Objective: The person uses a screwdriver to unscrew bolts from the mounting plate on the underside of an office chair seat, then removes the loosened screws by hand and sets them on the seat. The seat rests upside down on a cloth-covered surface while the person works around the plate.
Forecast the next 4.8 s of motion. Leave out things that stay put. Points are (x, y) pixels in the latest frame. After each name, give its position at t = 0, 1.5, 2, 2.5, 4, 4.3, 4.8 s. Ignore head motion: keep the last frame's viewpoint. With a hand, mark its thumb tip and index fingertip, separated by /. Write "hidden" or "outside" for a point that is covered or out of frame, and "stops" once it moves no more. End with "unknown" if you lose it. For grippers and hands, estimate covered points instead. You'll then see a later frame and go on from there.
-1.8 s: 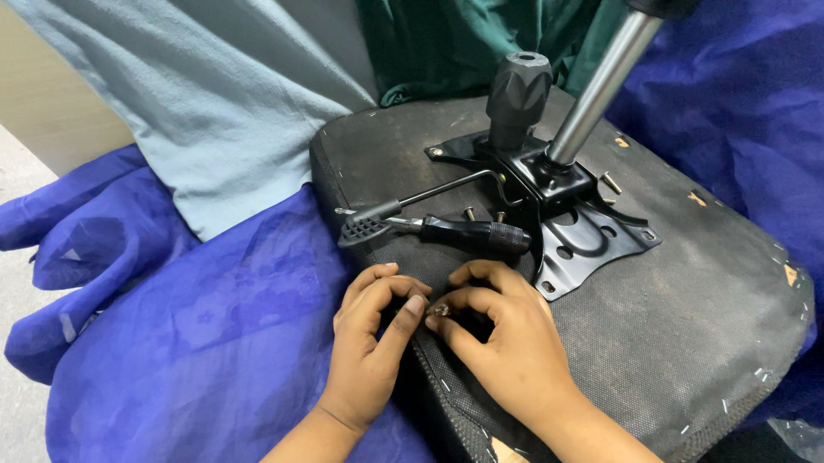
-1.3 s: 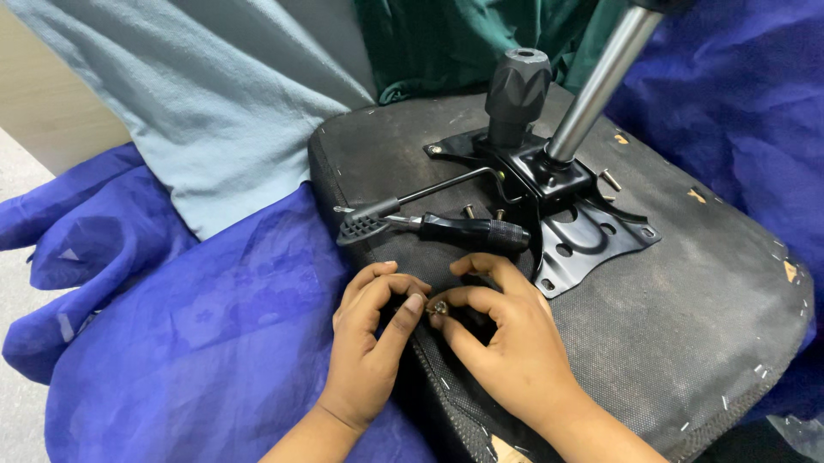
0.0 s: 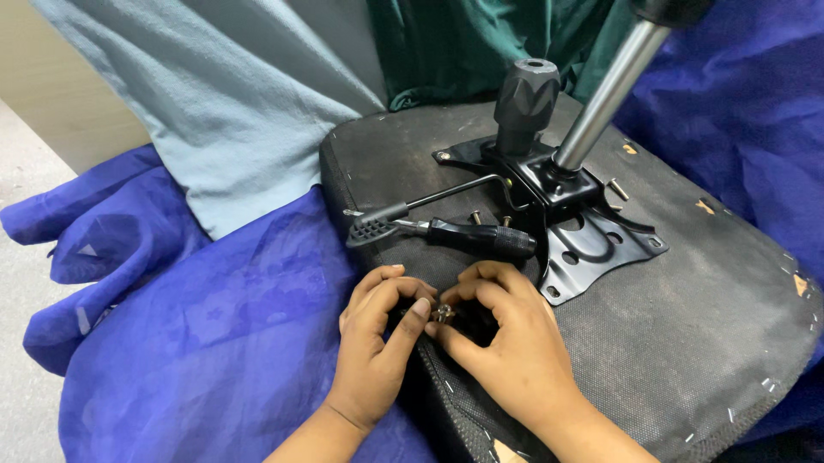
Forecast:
black-handled screwdriver: (447, 233) (447, 233) (447, 233) (447, 233) (451, 234) (461, 241) (483, 221)
metal bolt: (443, 313) (449, 308) (483, 274) (498, 270) hidden hidden hidden
left hand: (424, 301)/(424, 303) (425, 309)/(425, 304) (440, 338)/(438, 318) (442, 340)/(444, 314) (449, 338)/(447, 316) (452, 338)/(445, 318) (417, 271)/(395, 221)
right hand: (440, 331)/(456, 305) (450, 324)/(450, 307) (477, 290)/(487, 251) (486, 287)/(493, 249) (521, 270)/(536, 223) (525, 284)/(542, 237) (552, 243)/(582, 189)

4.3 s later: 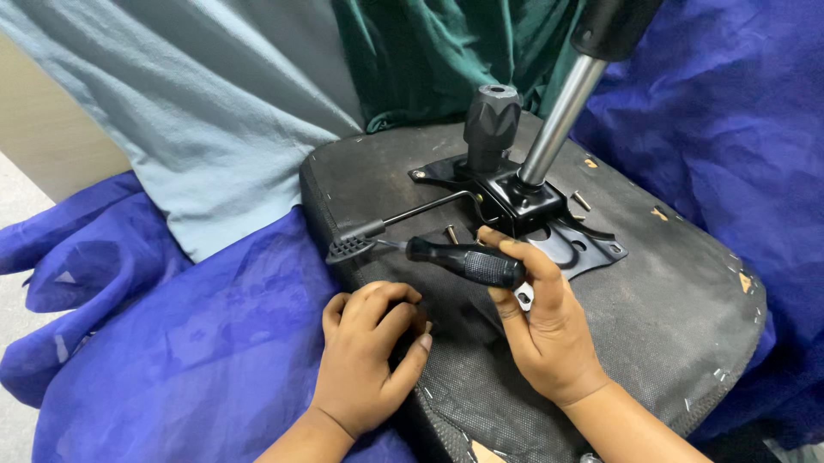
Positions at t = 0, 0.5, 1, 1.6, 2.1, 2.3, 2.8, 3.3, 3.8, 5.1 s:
black-handled screwdriver: (430, 252) (446, 234) (478, 225) (438, 186) (427, 141) (417, 129) (381, 157) (385, 154) (363, 154) (356, 155)
left hand: (426, 344)/(420, 325) (392, 282)/(369, 237) (302, 243)/(291, 230) (306, 200)/(367, 225) (360, 217)/(356, 209) (360, 236)/(352, 215) (360, 237)/(364, 226) (356, 239)/(362, 220) (360, 238)/(352, 226) (360, 237)/(350, 231)
right hand: (490, 289)/(502, 245) (507, 250)/(531, 201) (533, 139)/(527, 118) (496, 77)/(454, 96) (457, 64)/(464, 50) (451, 51)/(471, 38) (375, 100)/(401, 51) (381, 98)/(417, 51) (349, 106)/(381, 49) (334, 107)/(363, 42)

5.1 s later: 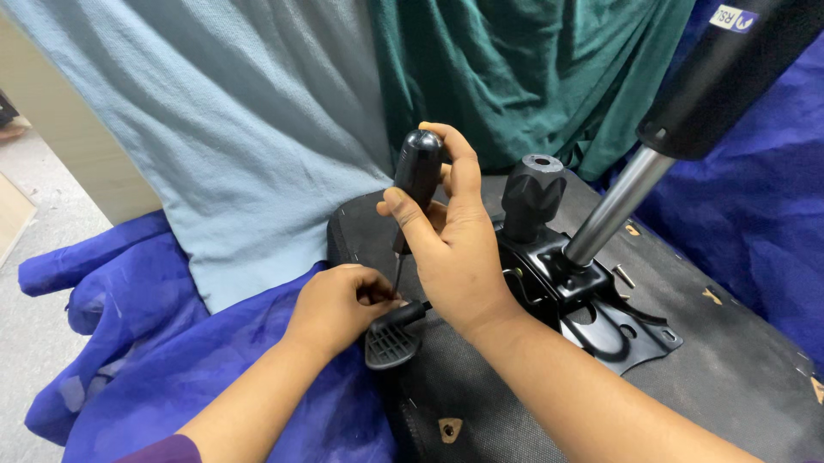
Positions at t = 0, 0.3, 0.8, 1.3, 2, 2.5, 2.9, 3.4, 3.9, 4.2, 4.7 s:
black-handled screwdriver: (404, 237) (401, 239) (391, 241) (396, 230) (402, 236) (394, 233) (392, 241) (377, 243) (395, 239) (398, 241) (402, 246)
right hand: (388, 195)/(424, 126) (385, 203)/(419, 131) (393, 208)/(430, 112) (382, 193)/(415, 118) (422, 169)/(440, 127) (400, 146)/(411, 115) (387, 151)/(404, 132) (375, 147)/(391, 126) (399, 153)/(425, 121) (424, 155)/(427, 121) (425, 158)/(420, 117)

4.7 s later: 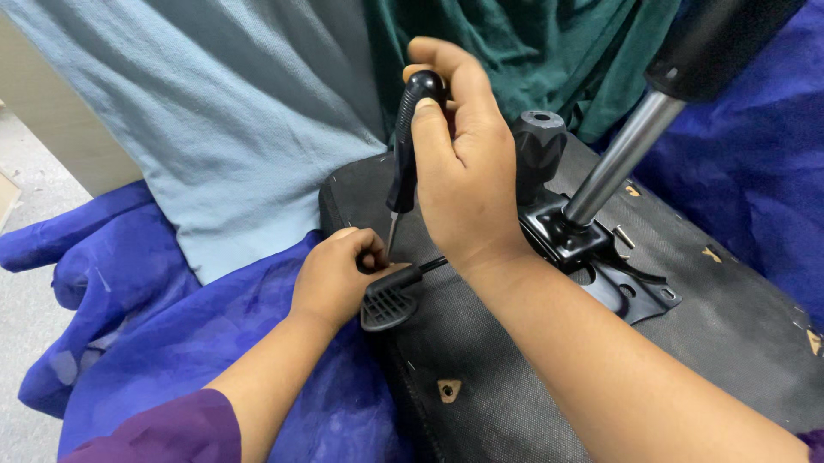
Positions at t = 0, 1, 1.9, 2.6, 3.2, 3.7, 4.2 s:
black-handled screwdriver: (402, 190) (435, 209) (494, 290) (490, 332) (511, 368) (511, 368) hidden
left hand: (407, 270)/(374, 263) (398, 274)/(386, 261) (379, 276)/(389, 262) stops
right hand: (422, 103)/(416, 56) (455, 152)/(516, 48) (490, 208)/(477, 176) (466, 328)/(476, 283) (425, 259)/(407, 226) (398, 262)/(408, 275) (401, 260)/(398, 259)

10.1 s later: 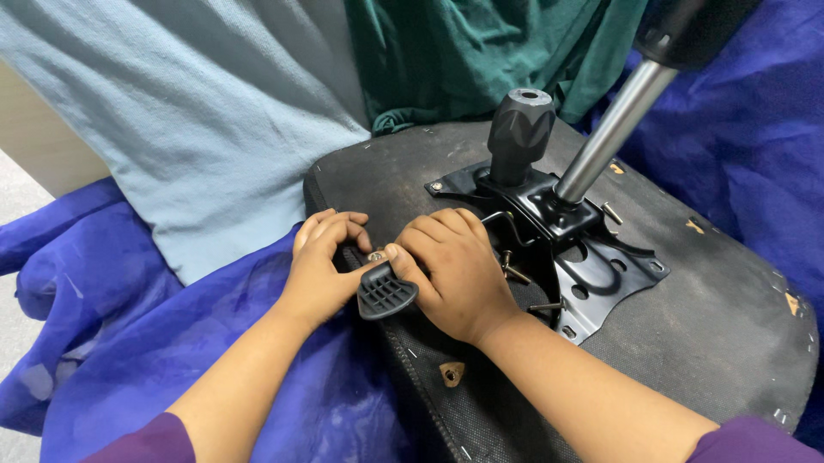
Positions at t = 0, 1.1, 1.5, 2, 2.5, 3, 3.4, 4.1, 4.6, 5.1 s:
left hand: (382, 262)/(364, 249) (378, 270)/(376, 254) (375, 271)/(377, 253) (376, 270)/(374, 253) (378, 269)/(372, 256) (380, 268)/(371, 254) (375, 271)/(376, 253) (378, 264)/(367, 255) (380, 273)/(382, 252) (372, 273)/(374, 254)
right hand: (393, 252)/(401, 256) (394, 251)/(403, 258) (394, 252)/(401, 256) (394, 252)/(403, 256) (394, 252)/(401, 257) (393, 254)/(400, 257) (393, 255)/(401, 253) (393, 257)/(393, 254) (401, 273)/(400, 226) (395, 312)/(407, 228)

